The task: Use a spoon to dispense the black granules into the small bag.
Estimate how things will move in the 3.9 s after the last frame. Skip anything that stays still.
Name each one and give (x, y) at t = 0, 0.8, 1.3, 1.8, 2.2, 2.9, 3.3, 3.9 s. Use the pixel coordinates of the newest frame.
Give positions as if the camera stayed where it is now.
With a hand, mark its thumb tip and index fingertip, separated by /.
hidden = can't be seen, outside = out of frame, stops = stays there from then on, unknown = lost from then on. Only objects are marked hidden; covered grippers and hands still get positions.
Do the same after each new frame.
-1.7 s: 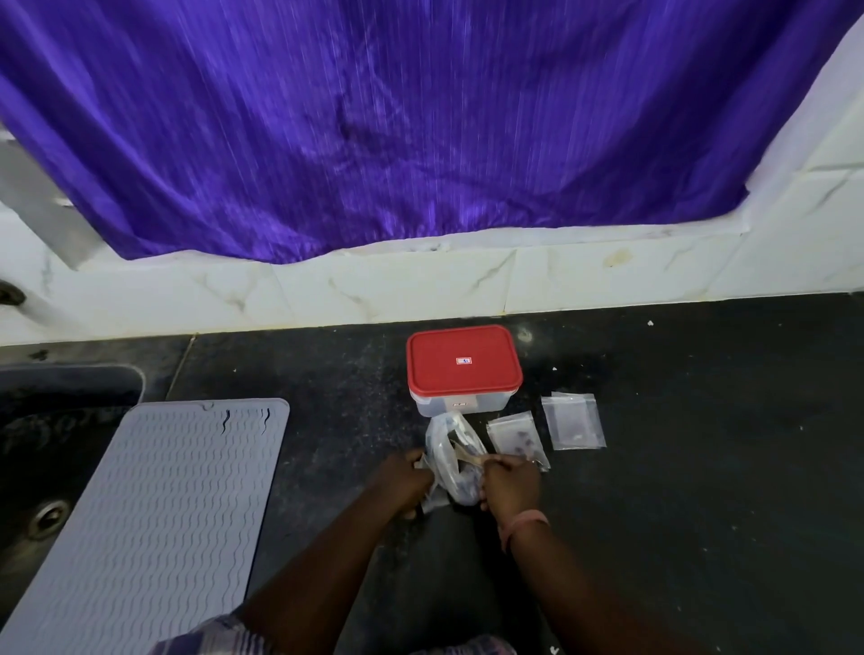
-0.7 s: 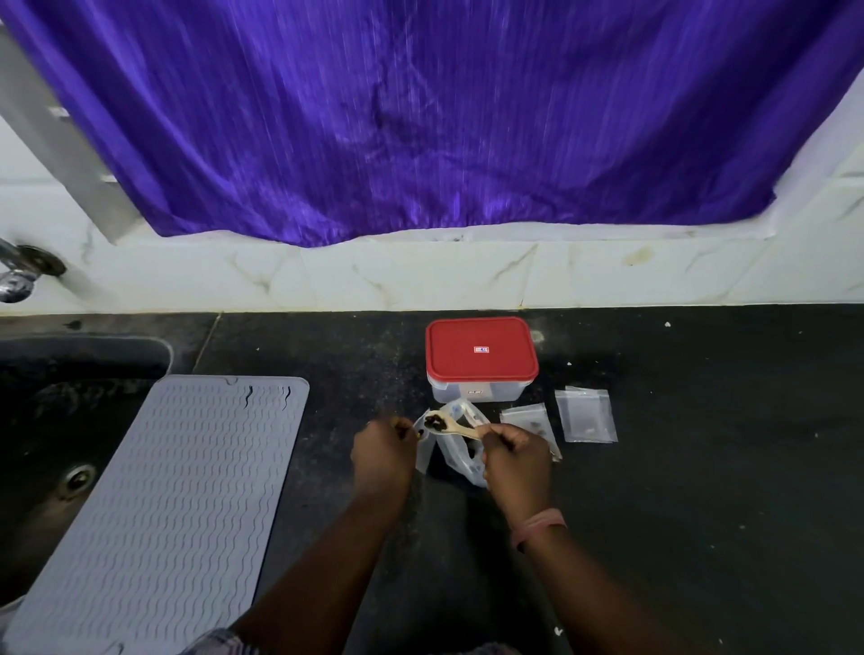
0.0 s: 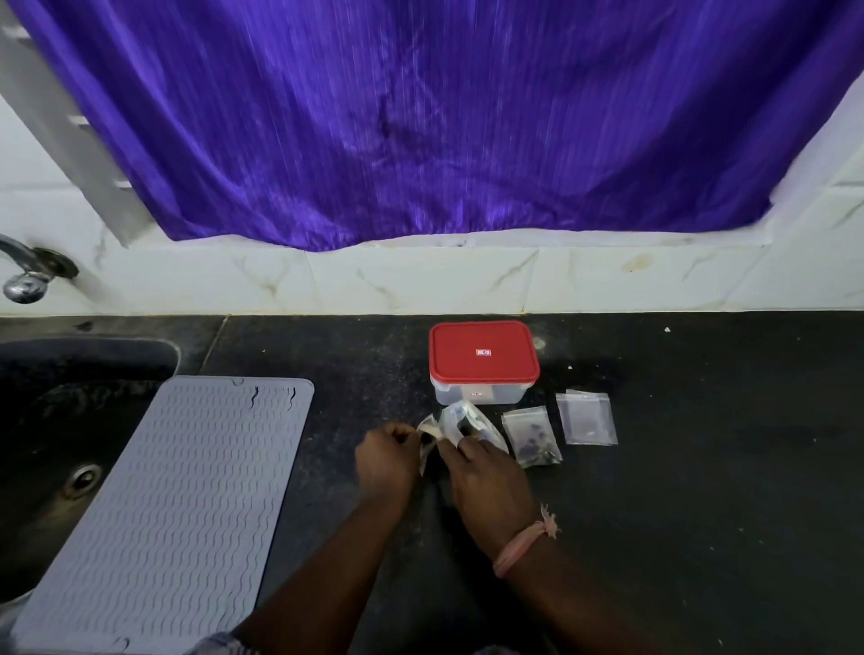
small wooden spoon: (432, 431) (484, 426) (490, 434) (491, 449) (493, 441) (487, 443) stops
white plastic bag of black granules: (471, 425) (485, 438) (497, 428) (496, 429) (496, 434) (487, 441) (479, 445) (480, 452)
small clear zip bag: (427, 443) (449, 475) (454, 485) (453, 483) (452, 479) (446, 481) (443, 483) (439, 486)
left hand: (413, 436)/(420, 437) (455, 452)/(452, 459) (474, 462)/(474, 462) (462, 462)/(465, 459) (455, 459)/(460, 458) (447, 448)/(448, 456) (438, 433)/(441, 437) (444, 449)/(442, 453)
right hand: (451, 484)/(442, 451) (494, 456)/(488, 442) (506, 446)/(492, 446) (502, 459)/(499, 470) (518, 452)/(506, 452) (515, 457)/(501, 457) (503, 451)/(493, 459) (507, 458)/(500, 468)

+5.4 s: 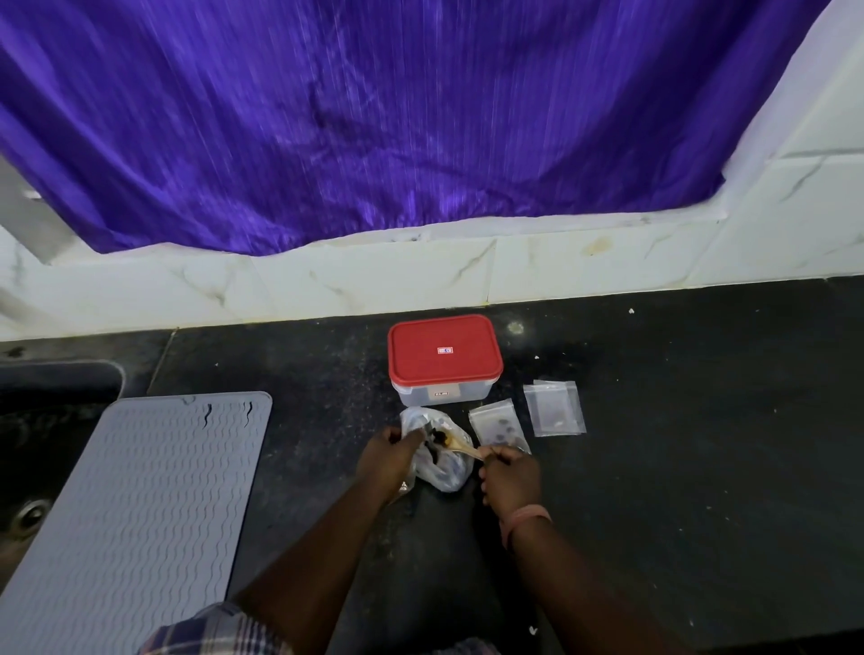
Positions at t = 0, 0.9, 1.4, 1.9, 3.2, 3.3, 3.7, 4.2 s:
small wooden spoon: (459, 446) (459, 462) (436, 448) (395, 466) (365, 475) (359, 472) (433, 452) (408, 447)
white plastic bag of black granules: (439, 451) (435, 468) (415, 460) stops
small clear zip bag: (408, 479) (396, 475) (389, 473) (383, 455) (379, 462) (379, 462) (377, 462) (373, 454)
left hand: (422, 429)/(418, 438) (412, 431)/(407, 446) (389, 444)/(399, 446) (374, 447)/(372, 439) (368, 460)/(361, 453) (364, 458)/(359, 451) (366, 454)/(365, 449) (365, 447)/(368, 443)
right hand: (490, 457)/(477, 454) (488, 464)/(477, 459) (473, 453)/(458, 449) (440, 451)/(430, 470) (397, 507)/(387, 479) (403, 497)/(392, 468) (480, 449)/(468, 448) (447, 447)/(447, 460)

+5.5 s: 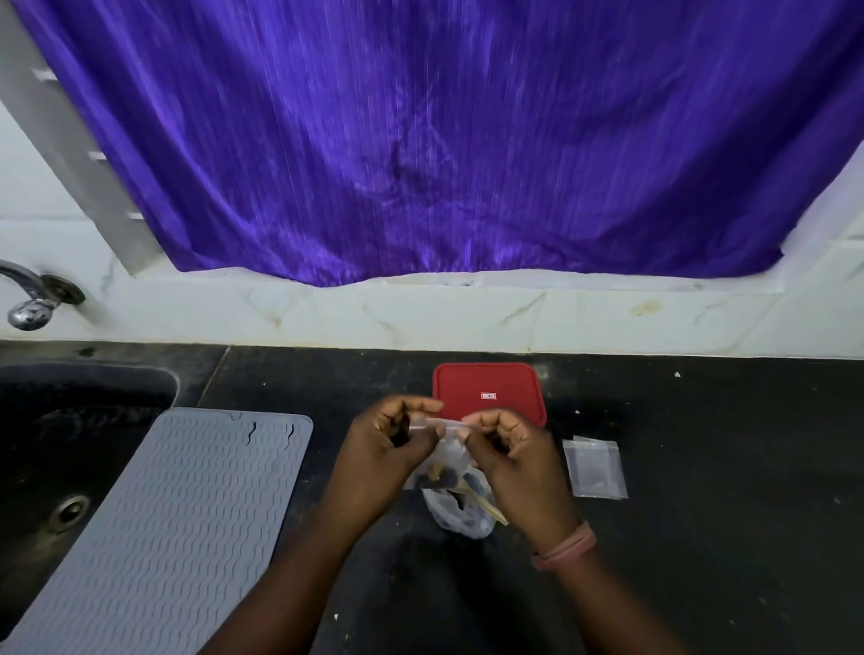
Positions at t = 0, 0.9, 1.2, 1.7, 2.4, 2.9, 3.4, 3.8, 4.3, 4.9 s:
small clear zip bag: (443, 454) (443, 445) (448, 440) (452, 441) (458, 448) (497, 474) (570, 480) (555, 473) (542, 470) (550, 468)
left hand: (436, 432)/(441, 410) (443, 424)/(441, 391) (441, 423)/(438, 399) (448, 423)/(441, 397) (441, 426)/(441, 399) (485, 455)/(473, 436) (569, 504)/(559, 497) (548, 500)/(552, 494) (538, 495)/(518, 478) (545, 495)/(528, 474)
right hand: (468, 430)/(463, 427) (469, 429)/(465, 433) (477, 425)/(472, 421) (468, 425)/(463, 426) (472, 432)/(469, 434) (522, 454)/(512, 452) (574, 509)/(567, 505) (568, 503)/(559, 495) (559, 486)/(552, 480) (561, 485)/(557, 479)

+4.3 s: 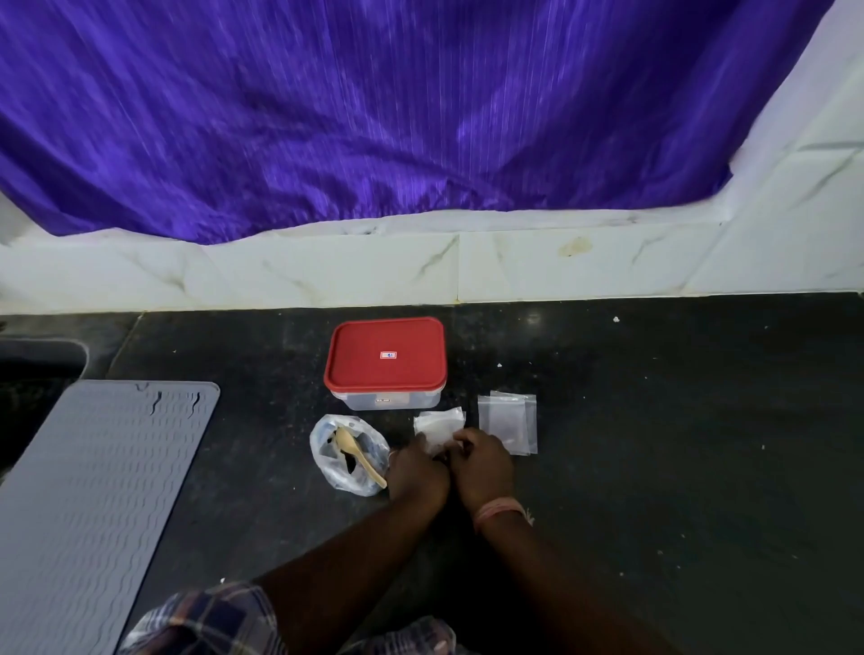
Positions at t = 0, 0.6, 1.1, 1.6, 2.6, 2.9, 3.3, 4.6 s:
small clear zip bag: (508, 423) (508, 423) (503, 417) (513, 417) (410, 419) (343, 406) (293, 414) (316, 454)
small clear zip bag: hidden hidden hidden (528, 392) (512, 419) stops
left hand: (435, 456)/(422, 438) (439, 456)/(431, 434) (434, 452)/(431, 413) (486, 452)/(496, 434) (381, 417)/(388, 415) (343, 417)/(350, 432) (299, 421)/(307, 437) (281, 457)/(309, 430)
right hand: (455, 446)/(450, 439) (456, 445)/(454, 439) (498, 439)/(506, 425) (532, 431)/(529, 423) (410, 440)/(403, 431) (347, 440)/(336, 432) (295, 446)/(289, 439) (327, 442)/(314, 438)

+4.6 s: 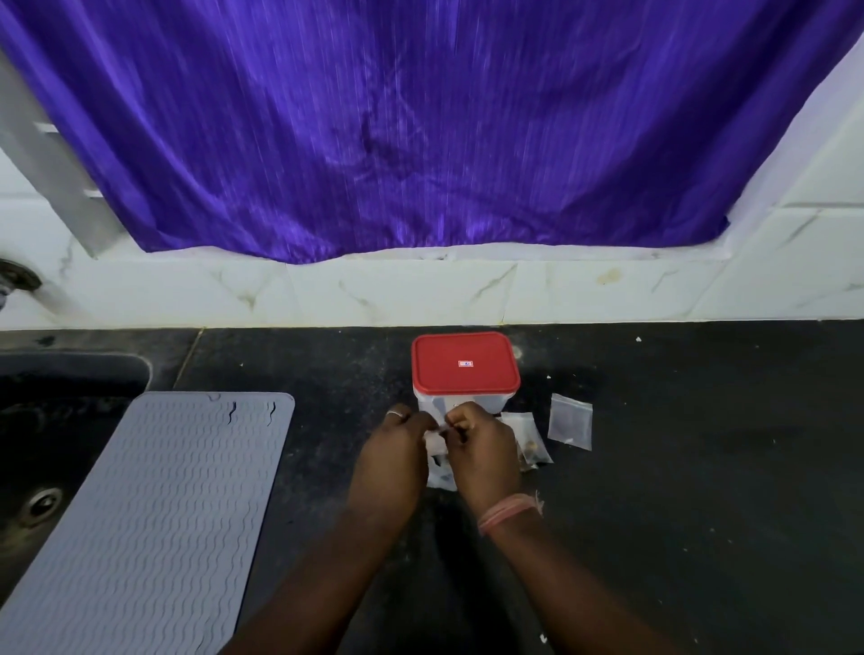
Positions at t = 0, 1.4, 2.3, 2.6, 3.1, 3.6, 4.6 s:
small wooden spoon: hidden (451, 449) (460, 416) (473, 422) (466, 408) (461, 430) (485, 419)
white plastic bag of black granules: (440, 474) (437, 457) (427, 464) (428, 463) (439, 466) (430, 478) (430, 471)
small clear zip bag: (435, 443) (414, 514) (403, 515) (411, 510) (406, 515) (408, 525) (417, 516)
left hand: (418, 442)/(440, 418) (419, 458)/(409, 459) (406, 462)/(380, 447) (418, 453)/(406, 451) (428, 460)/(408, 459) (400, 469)/(395, 465) (410, 460)/(408, 459)
right hand: (450, 430)/(441, 425) (450, 448)/(464, 480) (449, 470)/(457, 448) (431, 454)/(451, 452) (466, 446)/(471, 430) (454, 486)/(462, 463) (453, 430)/(472, 453)

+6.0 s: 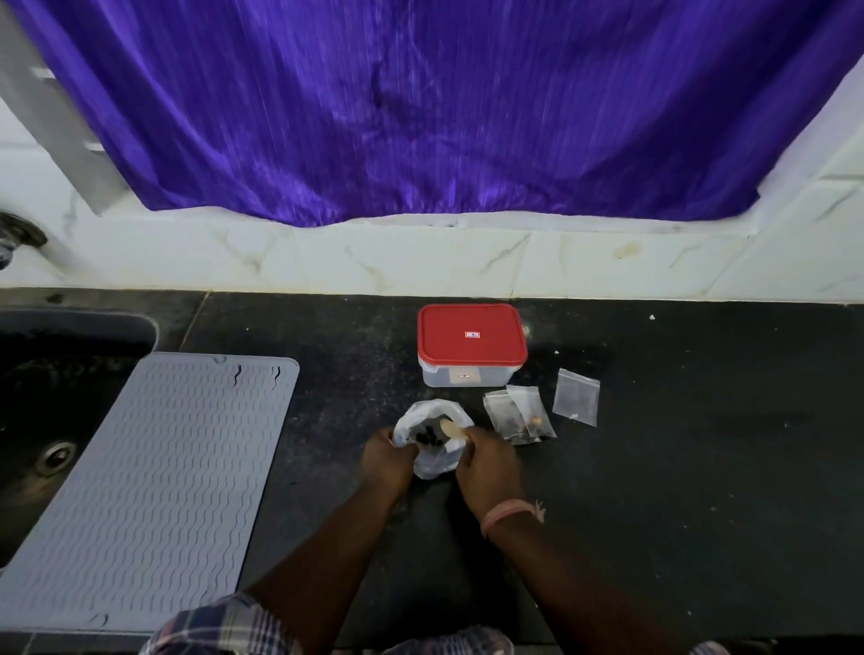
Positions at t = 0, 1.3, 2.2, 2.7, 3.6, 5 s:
small wooden spoon: (454, 431) (439, 435) (418, 441) (414, 444) (410, 445) (403, 438)
white plastic bag of black granules: (432, 438) (425, 415) stops
small clear zip bag: hidden (406, 458) (401, 458) (382, 435) (388, 442) (400, 451)
left hand: (411, 446)/(415, 443) (382, 442)/(392, 446) (381, 439)/(388, 425) (370, 427)/(373, 436) (377, 435)/(374, 413) (387, 418)/(398, 437)
right hand: (467, 445)/(460, 432) (470, 448)/(452, 447) (449, 451)/(432, 449) (444, 454)/(428, 449) (442, 454)/(427, 452) (408, 445)/(404, 438)

